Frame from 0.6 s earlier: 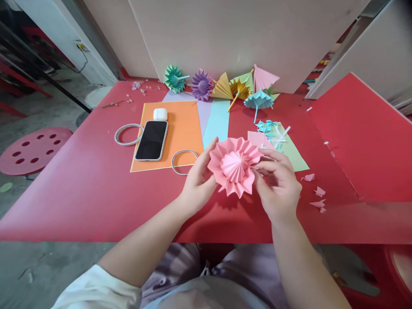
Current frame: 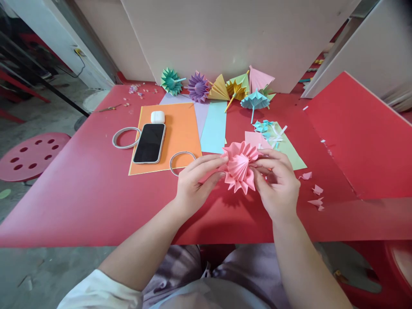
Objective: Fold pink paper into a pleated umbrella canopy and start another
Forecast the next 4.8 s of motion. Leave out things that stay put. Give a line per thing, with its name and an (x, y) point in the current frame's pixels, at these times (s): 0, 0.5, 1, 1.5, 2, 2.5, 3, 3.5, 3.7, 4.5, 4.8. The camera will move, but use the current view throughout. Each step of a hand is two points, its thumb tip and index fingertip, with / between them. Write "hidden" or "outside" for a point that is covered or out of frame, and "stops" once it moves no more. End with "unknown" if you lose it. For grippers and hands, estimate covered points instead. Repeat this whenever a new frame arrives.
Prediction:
pink pleated paper umbrella canopy: (239, 166) (236, 168) (236, 166) (246, 158) (251, 160) (248, 160) (240, 163) (237, 165) (233, 164) (234, 165) (235, 168)
left hand: (221, 173)/(230, 160) (221, 171)/(236, 169) (220, 173)/(224, 163) (229, 183)/(228, 171) (222, 181)/(227, 161) (218, 173)/(225, 165) (217, 170)/(223, 167) (217, 171)/(210, 160) (207, 166)/(208, 159) (236, 192)/(225, 152) (239, 195)/(233, 155)
right hand: (251, 169)/(251, 164) (246, 172)/(245, 169) (249, 168)/(249, 165) (257, 169)/(260, 164) (268, 168)/(271, 166) (264, 173)/(268, 171) (251, 179)/(254, 175) (247, 181)/(271, 169) (246, 184)/(265, 172) (251, 174)/(254, 161) (252, 173)/(253, 168)

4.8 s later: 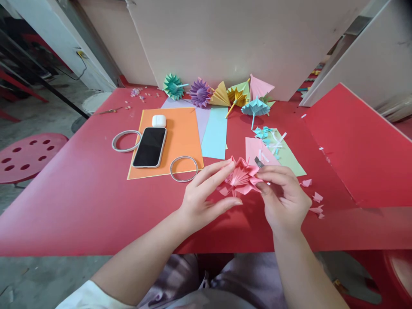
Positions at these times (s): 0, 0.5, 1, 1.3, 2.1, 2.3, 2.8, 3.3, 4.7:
pink pleated paper umbrella canopy: (239, 176) (239, 178) (237, 178) (236, 176) (235, 187) (235, 188) (236, 173) (237, 168) (232, 175)
left hand: (242, 204)/(238, 163) (243, 205)/(240, 164) (240, 198)/(241, 166) (233, 192)/(235, 163) (240, 207)/(245, 176) (242, 211)/(245, 175) (233, 192)/(218, 148) (236, 184)/(236, 158) (240, 202)/(234, 160)
right hand: (255, 181)/(257, 177) (254, 180)/(255, 176) (249, 182)/(249, 180) (243, 194)/(247, 179) (243, 190)/(244, 184) (245, 189)/(246, 182) (247, 180)/(257, 171) (248, 173)/(251, 157) (240, 181)/(230, 167)

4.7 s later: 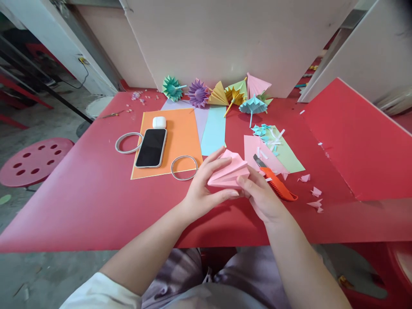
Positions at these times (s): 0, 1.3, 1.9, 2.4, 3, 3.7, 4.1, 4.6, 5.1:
pink pleated paper umbrella canopy: (229, 172) (234, 179) (235, 179) (235, 179) (242, 177) (242, 176) (241, 173) (240, 159) (228, 170)
left hand: (237, 197)/(230, 156) (237, 192)/(240, 166) (232, 191)/(235, 164) (229, 190)/(234, 166) (224, 183)/(234, 177) (228, 185)/(233, 169) (224, 171)/(229, 158) (220, 169)/(228, 156) (195, 159)/(227, 155)
right hand: (236, 176)/(227, 164) (247, 180)/(243, 178) (249, 179)/(246, 178) (251, 178)/(247, 177) (255, 175)/(249, 176) (257, 176)/(249, 176) (257, 176)/(246, 175) (251, 181)/(245, 184) (251, 191)/(247, 206)

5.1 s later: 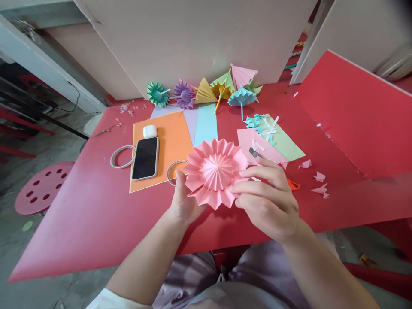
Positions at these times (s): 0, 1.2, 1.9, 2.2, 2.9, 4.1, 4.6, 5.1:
pink pleated paper umbrella canopy: (216, 173) (225, 175) (225, 179) stops
left hand: (178, 167)/(216, 155) (203, 194)/(208, 148) (227, 194)/(222, 163) (223, 192)/(217, 161) (216, 188)/(214, 161) (218, 185)/(217, 158) (220, 186)/(222, 159) (208, 186)/(212, 162)
right hand: (242, 191)/(239, 208) (257, 174)/(242, 164) (240, 177)/(231, 174) (243, 175)/(236, 175) (243, 179)/(238, 181) (236, 183)/(232, 172) (240, 177)/(236, 179) (246, 174)/(241, 166)

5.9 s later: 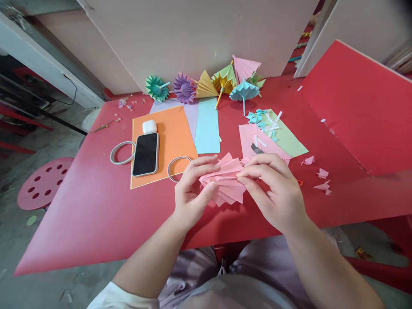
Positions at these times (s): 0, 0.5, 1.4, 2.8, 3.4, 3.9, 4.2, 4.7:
pink pleated paper umbrella canopy: (226, 179) (226, 181) (224, 177) (233, 173) (237, 172) (223, 177) (226, 178) (230, 188)
left hand: (217, 181)/(221, 169) (212, 185)/(215, 159) (204, 165)/(206, 159) (218, 175)/(222, 172) (217, 179)/(214, 153) (218, 178)/(223, 155) (219, 179)/(222, 158) (230, 193)/(232, 166)
right hand: (246, 176)/(240, 177) (246, 173)/(242, 175) (239, 177)/(239, 157) (248, 169)/(245, 173) (256, 163)/(254, 165) (242, 169)/(240, 171) (245, 170)/(241, 162) (244, 175)/(240, 178)

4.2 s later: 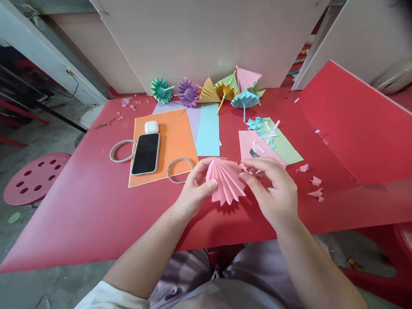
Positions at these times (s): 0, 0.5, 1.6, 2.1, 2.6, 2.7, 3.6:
pink pleated paper umbrella canopy: (226, 180) (229, 190) (218, 172) (219, 173) (220, 173) (221, 173) (224, 180)
left hand: (219, 181)/(223, 161) (229, 195)/(232, 169) (226, 182)/(229, 165) (227, 181)/(228, 167) (224, 181)/(226, 162) (224, 182)/(227, 163) (230, 189)/(225, 165)
right hand: (244, 173)/(241, 165) (243, 178)/(240, 181) (235, 182)/(229, 170) (237, 183)/(232, 172) (229, 181)/(234, 160) (229, 182)/(235, 159) (229, 186)/(226, 158)

